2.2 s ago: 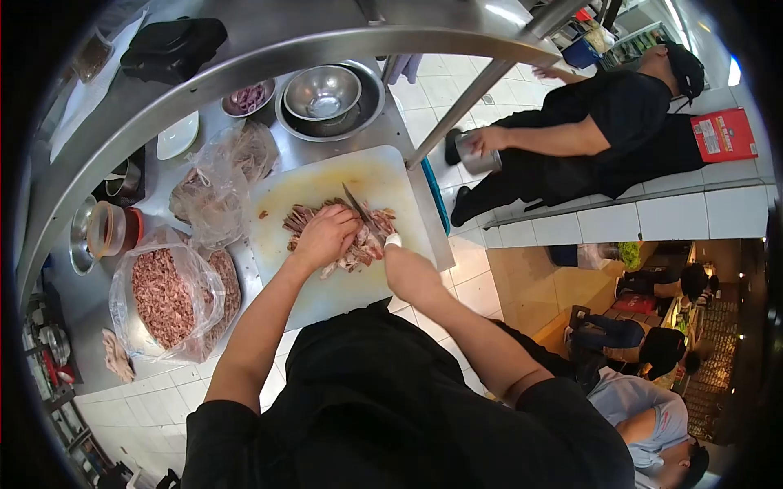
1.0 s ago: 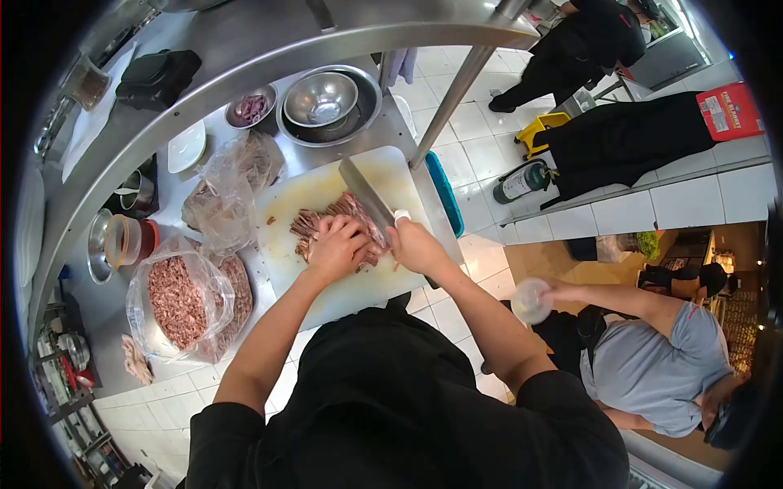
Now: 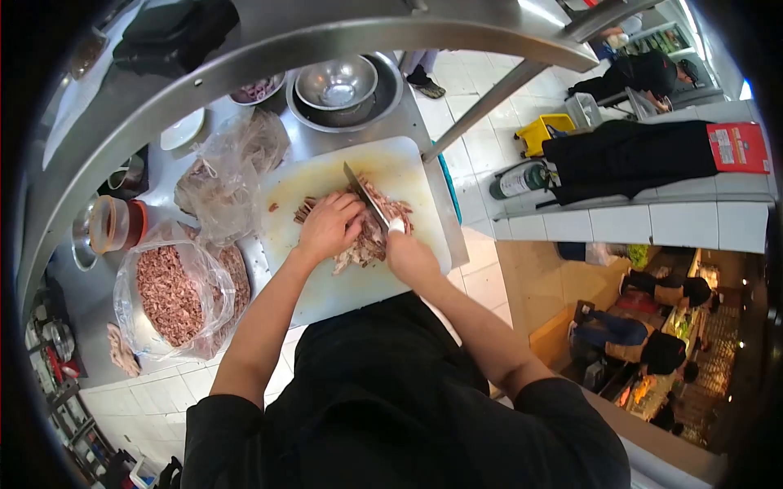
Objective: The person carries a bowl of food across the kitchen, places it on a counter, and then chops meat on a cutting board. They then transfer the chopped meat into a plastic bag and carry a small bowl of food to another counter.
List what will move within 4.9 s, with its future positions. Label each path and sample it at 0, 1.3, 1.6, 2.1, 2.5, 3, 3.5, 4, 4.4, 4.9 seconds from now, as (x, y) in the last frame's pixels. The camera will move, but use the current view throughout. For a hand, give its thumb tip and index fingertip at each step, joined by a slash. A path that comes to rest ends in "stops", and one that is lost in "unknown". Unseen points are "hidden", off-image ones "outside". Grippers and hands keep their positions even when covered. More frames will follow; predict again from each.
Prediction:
white-handled chef's knife: (373, 204) (363, 207) (358, 197) (363, 206) (361, 205) (348, 198) (350, 200) (348, 201) (344, 202) (339, 202)
left hand: (359, 220)/(360, 210) (353, 220)/(355, 210) (352, 219)/(354, 210) (352, 222)/(352, 214) (349, 222)/(350, 213) (348, 221)/(348, 213) (345, 219)/(346, 212) (340, 220)/(340, 213) stops
right hand: (396, 248)/(397, 247) (392, 249)/(393, 247) (389, 239)/(390, 239) (392, 244)/(394, 244) (390, 242)/(390, 243) (376, 240)/(377, 238) (375, 243)/(378, 241) (379, 241)/(380, 236) (372, 238)/(373, 236) (370, 246)/(372, 245)

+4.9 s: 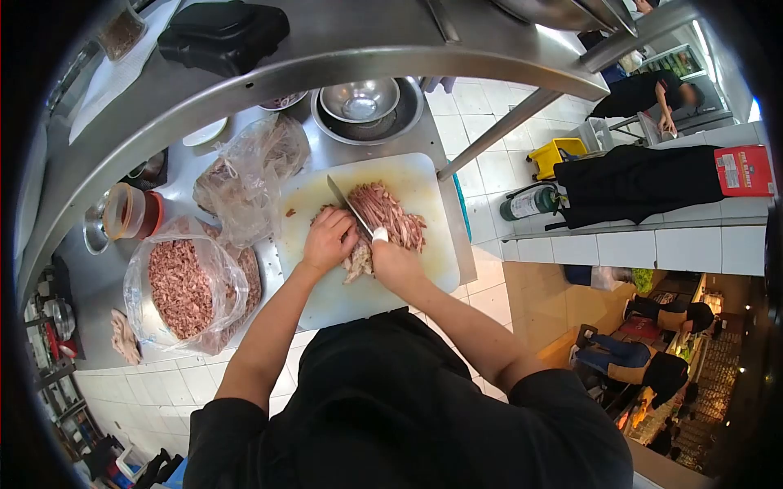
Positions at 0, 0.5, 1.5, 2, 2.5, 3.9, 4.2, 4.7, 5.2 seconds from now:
white-handled chef's knife: (356, 213) (356, 220) (381, 208) (352, 224) (344, 220) (340, 215) (355, 216) (349, 231) (337, 222)
left hand: (353, 229)/(352, 225) (350, 232)/(351, 225) (353, 244)/(350, 228) (338, 231)/(339, 223) (336, 234)/(338, 225) (336, 237)/(338, 228) (352, 252)/(346, 225) (340, 242)/(339, 232) (340, 242)/(341, 232)
right hand: (383, 257)/(385, 256) (385, 263)/(387, 259) (397, 245)/(409, 249) (385, 264)/(388, 261) (376, 260)/(378, 259) (368, 246)/(374, 245) (378, 245)/(387, 245) (383, 272)/(385, 268) (372, 266)/(374, 263)

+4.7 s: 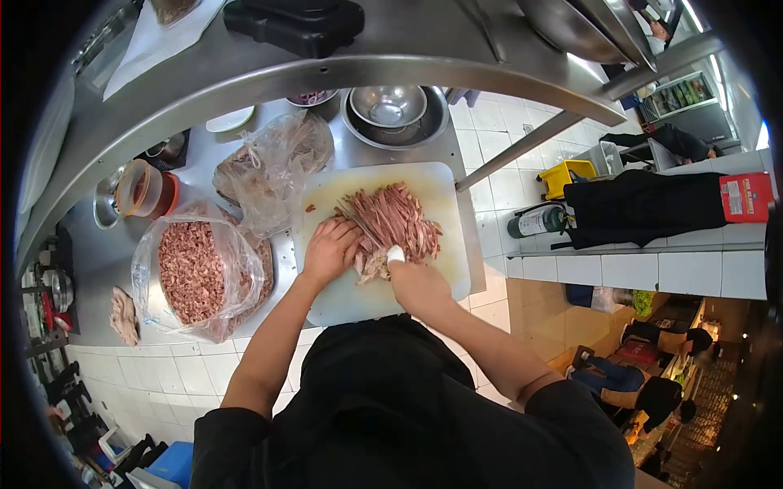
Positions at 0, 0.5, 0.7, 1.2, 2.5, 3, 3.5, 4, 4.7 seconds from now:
white-handled chef's knife: (369, 231) (358, 222) (367, 228) (399, 217) (411, 252) (411, 253) (363, 234) (349, 223) (366, 224)
left hand: (359, 241)/(359, 232) (359, 241)/(361, 231) (359, 242)/(360, 232) (375, 267)/(377, 256) (397, 270)/(402, 262) (365, 245)/(364, 234) (349, 239)/(348, 228) (348, 239)/(348, 230) (356, 264)/(362, 252)
right hand: (400, 273)/(402, 270) (389, 267)/(391, 265) (393, 266)/(395, 264) (418, 248)/(427, 250) (430, 290)/(433, 291) (433, 289)/(437, 291) (391, 271)/(397, 270) (383, 263)/(385, 261) (395, 256)/(399, 253)

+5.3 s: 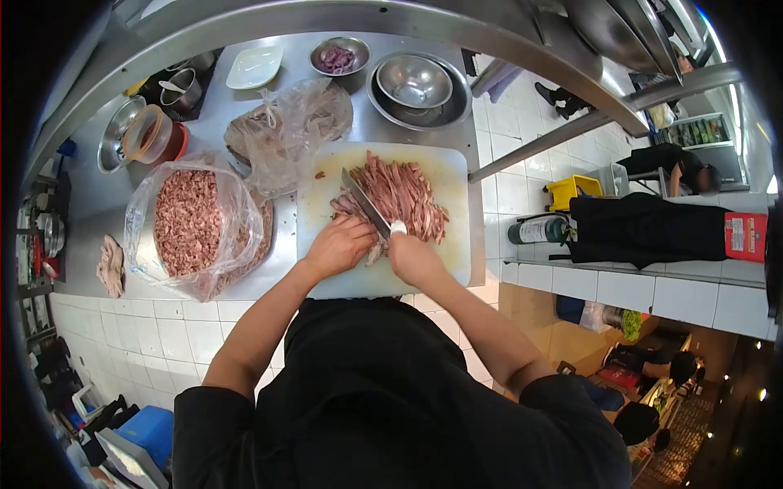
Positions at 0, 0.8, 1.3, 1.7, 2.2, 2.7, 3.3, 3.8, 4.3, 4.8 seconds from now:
white-handled chef's knife: (371, 208) (371, 215) (355, 202) (352, 195) (354, 190) (355, 191) (348, 199) (347, 192) (363, 191) (350, 210)
pile of sliced meat strips: (390, 204) (392, 206) (389, 202) (389, 200) (408, 205) (411, 205) (389, 200) stops
left hand: (366, 248)/(375, 237) (364, 247)/(372, 241) (343, 219)/(347, 209) (342, 221)/(347, 211) (339, 214)/(345, 206) (342, 216)/(348, 207) (337, 215)/(342, 202) (337, 215)/(340, 206) (299, 161)/(298, 154) (340, 227)/(343, 216)
right hand: (397, 252)/(402, 252) (388, 255)/(392, 257) (386, 247)/(390, 241) (375, 231)/(381, 229) (378, 230)/(380, 227) (374, 232)/(378, 231) (377, 241)/(383, 236) (375, 228)/(380, 224) (381, 222)/(392, 223) (388, 251)/(391, 248)

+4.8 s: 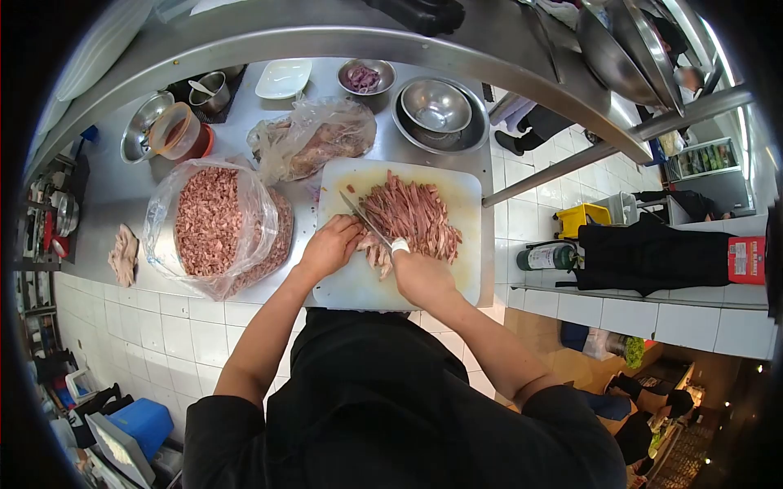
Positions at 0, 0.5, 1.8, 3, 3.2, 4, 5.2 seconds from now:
white-handled chef's knife: (371, 225) (363, 216) (366, 212) (362, 216) (357, 207) (417, 186) (436, 224)
pile of sliced meat strips: (407, 222) (406, 220) (410, 221) (409, 221) (409, 222) (399, 226) (404, 243)
left hand: (358, 241)/(362, 230) (357, 238)/(360, 230) (359, 251)/(367, 244) (352, 247)/(358, 243) (349, 249)/(355, 246) (354, 238)/(352, 211) (371, 199)/(374, 184)
right hand: (404, 267)/(407, 264) (391, 255)/(395, 253) (384, 256)/(388, 257) (371, 248)/(380, 251) (370, 242)/(379, 246) (443, 225)/(444, 224) (463, 251)/(476, 252)

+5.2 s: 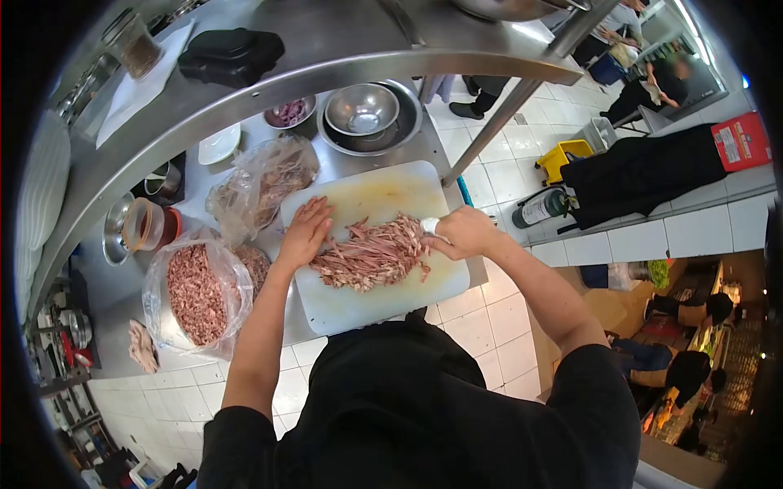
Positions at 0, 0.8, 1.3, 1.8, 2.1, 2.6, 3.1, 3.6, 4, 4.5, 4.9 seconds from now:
white-handled chef's knife: (394, 225) (404, 268) (406, 268) (387, 269) (424, 271) (472, 233) (464, 231) (422, 231) (433, 212) (437, 222) (437, 202)
pile of sliced meat strips: (372, 253) (384, 251) (385, 253) (384, 252) (384, 251) (375, 249) (376, 250) (396, 254) (384, 252) (377, 250) (376, 250)
left hand: (326, 223)/(326, 208) (391, 234)/(398, 213) (400, 239)/(408, 226) (382, 249)/(392, 232) (400, 241)/(408, 221) (430, 252)/(425, 224) (435, 251)/(428, 227) (370, 213)/(365, 210) (351, 214)/(349, 210) (427, 239)/(430, 236) (425, 242)/(429, 237)
right hand: (428, 242)/(444, 237) (438, 260)/(457, 254) (437, 264)/(454, 258) (418, 275)/(437, 269) (449, 284)/(464, 281) (478, 267)/(483, 275) (485, 265)/(485, 266) (467, 234)/(465, 231) (461, 237)/(464, 235) (450, 265)/(452, 267) (443, 237)/(447, 243)

